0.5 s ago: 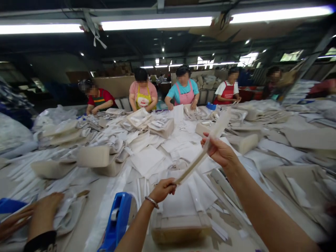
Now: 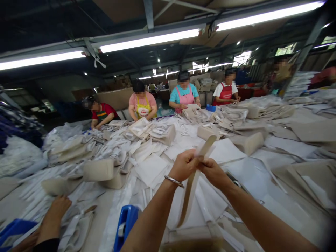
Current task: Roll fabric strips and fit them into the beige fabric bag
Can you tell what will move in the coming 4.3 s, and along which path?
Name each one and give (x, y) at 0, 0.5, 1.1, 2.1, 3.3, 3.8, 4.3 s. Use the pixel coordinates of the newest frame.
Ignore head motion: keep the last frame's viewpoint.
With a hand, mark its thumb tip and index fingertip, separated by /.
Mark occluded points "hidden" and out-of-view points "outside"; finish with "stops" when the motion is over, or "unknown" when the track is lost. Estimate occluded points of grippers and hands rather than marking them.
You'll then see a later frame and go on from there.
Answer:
beige fabric strip in clear sleeve: (195, 168) (230, 171) (214, 155) (187, 173) (198, 180) stops
left hand: (201, 160)/(202, 156) (209, 158)/(215, 155) (213, 172)/(218, 175) (185, 173)/(196, 181) (197, 186)/(193, 186) unknown
right hand: (194, 164)/(190, 166) (240, 175)/(232, 187) (222, 153)/(220, 147) (199, 179)/(193, 179) unknown

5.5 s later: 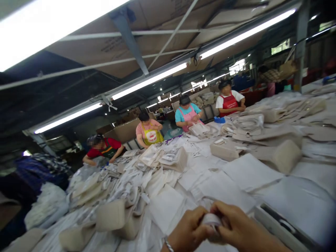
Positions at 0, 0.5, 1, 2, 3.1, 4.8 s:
beige fabric strip in clear sleeve: (211, 222) (206, 219) (206, 212) (207, 211) (208, 202) (208, 222)
right hand: (210, 228)/(210, 224) (206, 211)/(206, 211) (204, 217)/(206, 212) (205, 209)/(207, 210) (207, 208)/(208, 206) unknown

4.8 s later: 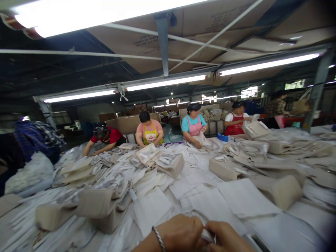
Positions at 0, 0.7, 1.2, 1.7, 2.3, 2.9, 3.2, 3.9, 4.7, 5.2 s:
beige fabric strip in clear sleeve: (206, 235) (197, 213) (191, 212) (185, 212) (187, 209) (183, 216) (184, 217) (182, 221) (177, 214) (180, 218)
left hand: (203, 241)/(199, 231) (192, 211)/(194, 216) (191, 217)/(194, 218) (183, 210)/(186, 214) (182, 205)/(186, 214) (182, 215)/(182, 218) (181, 213)/(185, 214) (182, 217)/(183, 221) (178, 214)/(181, 219) unknown

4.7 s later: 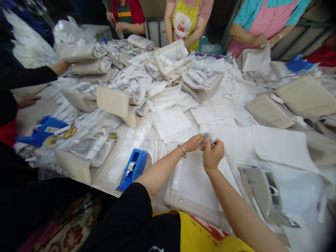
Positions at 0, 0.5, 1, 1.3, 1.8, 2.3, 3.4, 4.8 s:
beige fabric strip in clear sleeve: (207, 141) (208, 145) (209, 149) (206, 154) (203, 153) (196, 155) (190, 158) (204, 152)

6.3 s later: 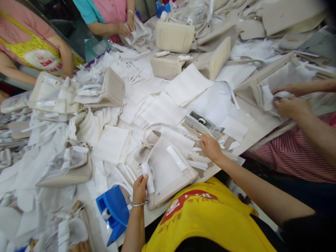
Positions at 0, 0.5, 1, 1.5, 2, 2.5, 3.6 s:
left hand: (147, 176)/(148, 176) (147, 177)/(148, 176) (147, 177)/(148, 175) (146, 178)/(148, 177) (146, 178)/(148, 177) (145, 179)/(147, 178) (139, 183)/(141, 188)
right hand: (198, 142)/(196, 140) (197, 136)/(195, 136) (192, 132)/(192, 133) (189, 134)/(190, 131) (188, 133)/(191, 135) (192, 127)/(192, 126) (152, 174)/(151, 175)

